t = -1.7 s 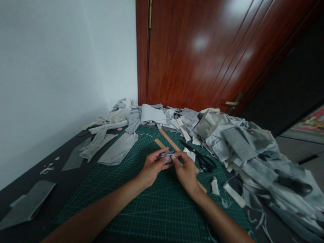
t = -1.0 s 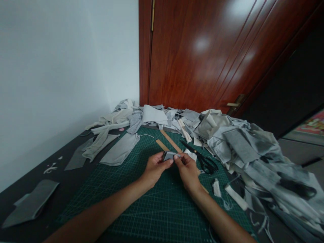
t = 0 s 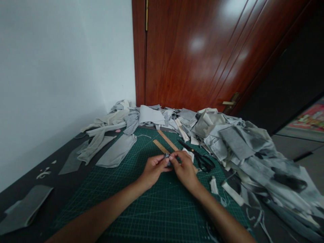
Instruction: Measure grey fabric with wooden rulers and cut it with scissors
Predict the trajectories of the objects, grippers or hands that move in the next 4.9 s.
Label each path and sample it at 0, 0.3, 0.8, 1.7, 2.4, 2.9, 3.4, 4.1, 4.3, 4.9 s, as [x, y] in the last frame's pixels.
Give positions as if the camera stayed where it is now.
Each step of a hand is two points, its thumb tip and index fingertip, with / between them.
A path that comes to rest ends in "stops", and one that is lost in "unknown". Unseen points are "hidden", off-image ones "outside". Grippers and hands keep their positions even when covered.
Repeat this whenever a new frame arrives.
left hand: [171, 160]/[173, 159] [171, 160]/[174, 161] [170, 161]/[166, 151] [170, 159]/[165, 147] [170, 159]/[169, 157] [166, 154]/[163, 154] [167, 155]/[165, 151] [168, 155]/[166, 155] [171, 161]/[171, 158] [168, 155]/[167, 156]

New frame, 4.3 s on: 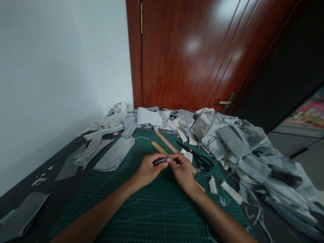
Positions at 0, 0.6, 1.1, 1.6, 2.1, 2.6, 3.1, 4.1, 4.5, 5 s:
small folded grey fabric piece: [163, 161] [164, 161] [166, 160] [165, 160] [165, 162] [165, 164] [164, 162] [168, 166] [166, 173] [167, 170]
left hand: [169, 163]/[169, 159] [166, 157]/[165, 158] [166, 157]/[165, 158] [166, 159]/[164, 154] [163, 157]/[163, 155] [167, 163]/[165, 162] [167, 163]/[164, 160] [170, 163]/[168, 162] [168, 164]/[165, 171] [168, 161]/[167, 169]
right hand: [168, 159]/[167, 159] [166, 160]/[170, 161] [166, 161]/[170, 154] [168, 159]/[168, 160] [167, 160]/[167, 159] [167, 161]/[168, 158] [168, 163]/[163, 162] [172, 157]/[169, 157] [170, 161]/[164, 162] [167, 158]/[170, 149]

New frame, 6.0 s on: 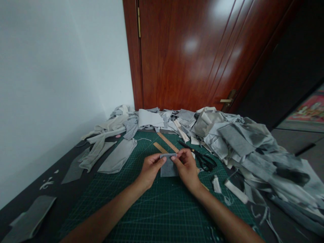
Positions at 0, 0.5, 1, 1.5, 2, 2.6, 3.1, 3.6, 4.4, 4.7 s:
small folded grey fabric piece: [169, 166] [169, 166] [169, 164] [169, 165] [168, 166] [166, 165] [164, 162] [166, 163] [162, 159] [161, 158]
left hand: [168, 158]/[169, 157] [166, 156]/[168, 159] [167, 160]/[166, 155] [167, 158]/[164, 153] [168, 157]/[167, 161] [165, 154]/[165, 154] [163, 152]/[163, 153] [164, 154]/[162, 147] [163, 153]/[164, 151] [162, 152]/[163, 152]
right hand: [173, 157]/[178, 155] [173, 156]/[177, 159] [173, 155]/[177, 158] [173, 156]/[177, 159] [173, 156]/[176, 159] [172, 157]/[175, 160] [170, 157]/[171, 161] [170, 157]/[174, 155] [164, 164]/[171, 161] [168, 160]/[172, 161]

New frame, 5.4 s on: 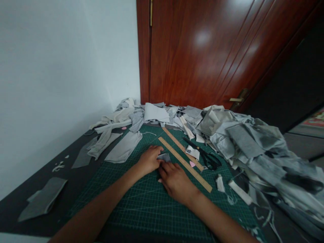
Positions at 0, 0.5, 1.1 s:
left hand: [159, 160]/[164, 153] [161, 157]/[166, 147] [165, 154]/[159, 143]
right hand: [160, 181]/[158, 168] [159, 191]/[158, 170] [159, 197]/[158, 170]

